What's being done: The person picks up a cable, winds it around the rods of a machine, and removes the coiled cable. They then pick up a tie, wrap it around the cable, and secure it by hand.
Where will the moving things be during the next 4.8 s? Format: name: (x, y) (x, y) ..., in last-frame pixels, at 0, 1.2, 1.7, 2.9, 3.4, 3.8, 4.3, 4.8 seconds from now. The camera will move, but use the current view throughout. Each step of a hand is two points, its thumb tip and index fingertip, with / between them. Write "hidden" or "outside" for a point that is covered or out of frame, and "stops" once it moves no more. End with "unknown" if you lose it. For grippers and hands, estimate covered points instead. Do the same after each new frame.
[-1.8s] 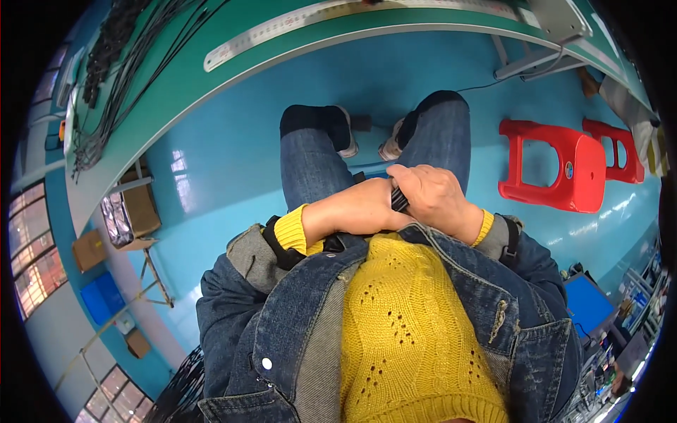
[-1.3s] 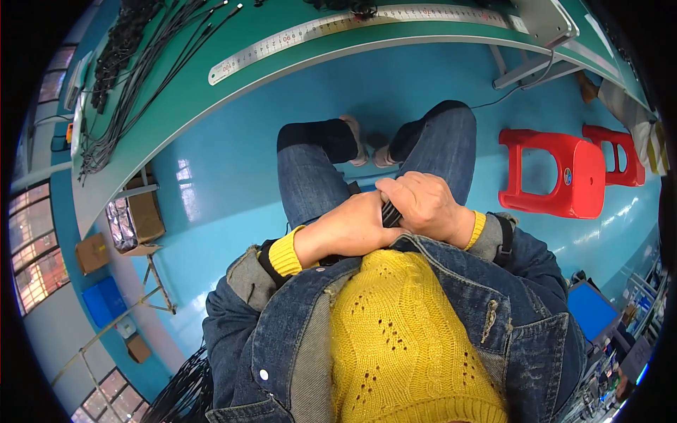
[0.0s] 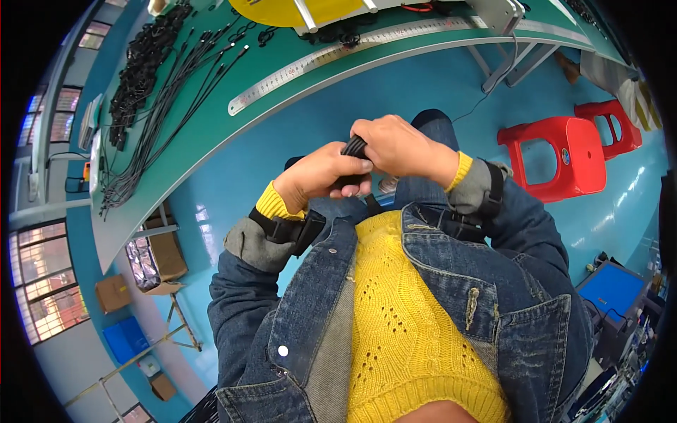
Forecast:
black cable: (354, 159) (353, 105) (352, 52) (341, 124) (353, 139) (352, 153) (351, 166) (108, 118)
left hand: (371, 165)/(370, 173) (372, 95)/(373, 103) (369, 45)/(372, 47) (361, 134)/(367, 126) (357, 122)/(371, 134) (378, 154)/(372, 146) (369, 166)/(364, 169) (119, 118)/(104, 115)
right hand: (369, 148)/(361, 139) (369, 28)/(373, 29) (386, 25)/(389, 33) (370, 103)/(366, 104) (349, 117)/(362, 121) (346, 134)/(363, 134) (340, 151)/(354, 153) (369, 153)/(377, 157)

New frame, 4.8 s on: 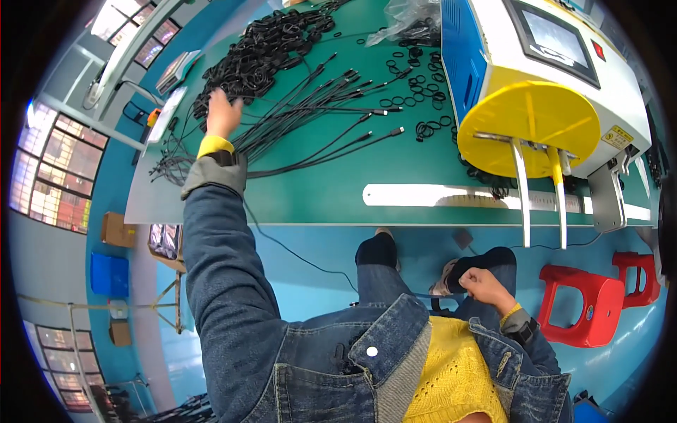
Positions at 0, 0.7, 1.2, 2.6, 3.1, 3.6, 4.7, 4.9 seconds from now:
black cable: hidden hidden (199, 192) (516, 182) (501, 150) (499, 158) (529, 183) (534, 190)
left hand: (237, 101)/(221, 87) (245, 78)/(250, 78) (187, 196)/(202, 192) (535, 183)/(532, 178) (522, 159)/(521, 148) (516, 154)/(513, 146) (495, 206)/(503, 182) (506, 206)/(520, 182)
right hand: (460, 280)/(463, 285) (466, 279)/(468, 283) (463, 287)/(482, 244) (570, 210)/(584, 202) (540, 170)/(546, 170) (569, 221)/(572, 218) (538, 249)/(538, 247) (543, 244)/(544, 242)

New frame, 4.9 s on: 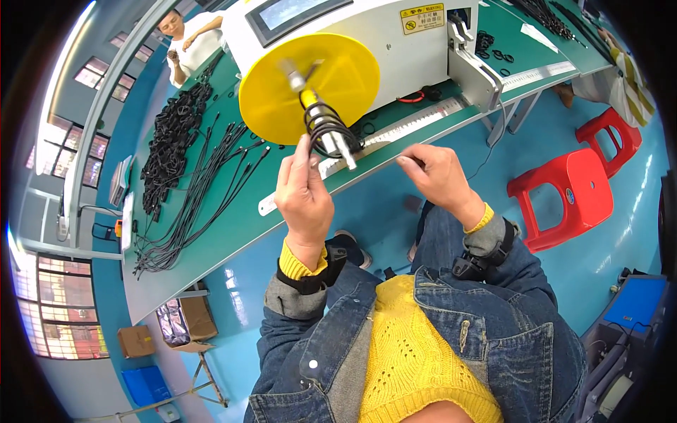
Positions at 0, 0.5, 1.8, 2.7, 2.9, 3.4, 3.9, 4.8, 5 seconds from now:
black cable: (328, 129) (335, 125) (382, 204) (384, 233) (383, 245) (357, 230) (349, 235) (340, 220) (337, 222)
left hand: (313, 158)/(304, 134) (322, 143)/(301, 107) (379, 218)/(368, 211) (398, 254)/(395, 247) (395, 259)/(394, 261) (374, 232)/(374, 236) (355, 233)/(358, 236) (359, 217)/(357, 213) (354, 220)/(352, 215)
right hand: (401, 161)/(405, 159) (346, 137)/(362, 89) (379, 194)/(385, 181) (382, 228)/(379, 219) (383, 237)/(379, 227) (374, 158)/(371, 153) (363, 125)/(364, 125) (366, 216)/(366, 218) (375, 218)/(367, 222)

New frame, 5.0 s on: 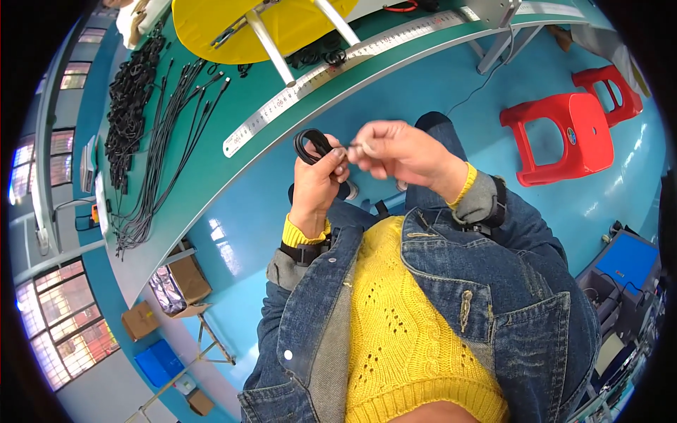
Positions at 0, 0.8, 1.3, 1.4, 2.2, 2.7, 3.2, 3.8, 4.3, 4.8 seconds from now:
black cable: (316, 152) (332, 165) (360, 160) (359, 159) (365, 165) (363, 171) (366, 164) (362, 179) (361, 187) (120, 148)
left hand: (338, 148)/(334, 142) (352, 177)/(356, 164) (361, 166)/(368, 152) (361, 167)/(364, 153) (349, 137)/(377, 163) (355, 152)/(375, 168) (357, 175)/(369, 169) (378, 186)/(380, 183) (380, 191)/(368, 182) (130, 164)/(137, 160)
right hand: (365, 143)/(355, 148) (366, 172)/(357, 163) (361, 150)/(370, 145) (361, 148)/(370, 145) (375, 148)/(380, 139) (373, 153)/(377, 145) (380, 151)/(383, 145) (371, 165)/(371, 156) (344, 177)/(360, 164) (374, 185)/(385, 182)

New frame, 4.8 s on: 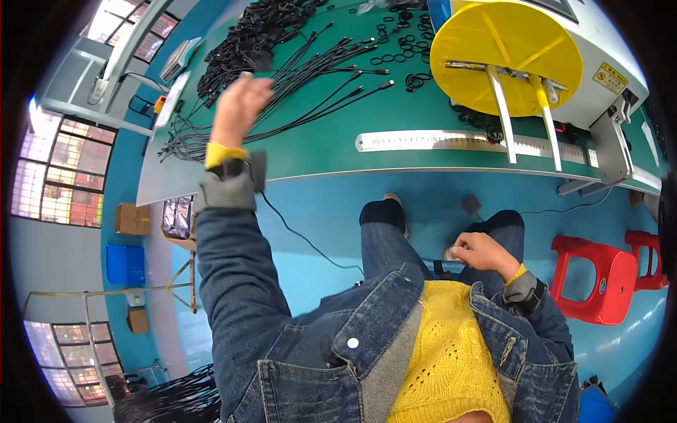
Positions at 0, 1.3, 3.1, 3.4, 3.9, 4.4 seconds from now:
black cable: hidden (466, 234) (516, 121) (541, 134) (518, 118) (522, 133)
left hand: (254, 86)/(263, 89) (462, 242)/(468, 237) (488, 136)/(493, 112) (528, 137)/(538, 110) (511, 133)/(492, 76) (520, 144)/(517, 113)
right hand: (454, 250)/(460, 251) (540, 221)/(555, 205) unknown

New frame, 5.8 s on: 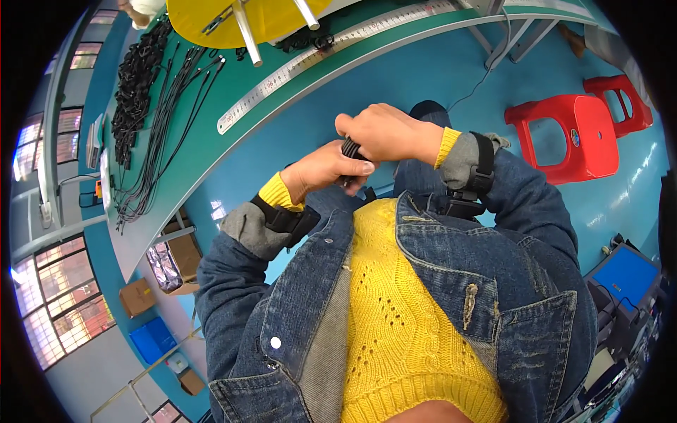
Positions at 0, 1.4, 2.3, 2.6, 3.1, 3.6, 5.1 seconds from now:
black cable: (352, 154) (331, 145) (320, 144) (336, 142) (331, 143) hidden hidden
small black tie: hidden hidden (347, 152) (328, 115) hidden hidden hidden
left hand: (371, 163)/(365, 172) (352, 145)/(352, 147) (338, 142)/(338, 143) (352, 147)/(347, 143) (354, 152)/(347, 133) (356, 158)/(359, 152) (194, 133)/(191, 133)
right hand: (355, 147)/(354, 132) (347, 21)/(352, 19) (361, 155)/(353, 161) (345, 138)/(335, 118) (350, 132)/(348, 127) (312, 140)/(333, 129) (380, 146)/(388, 149)

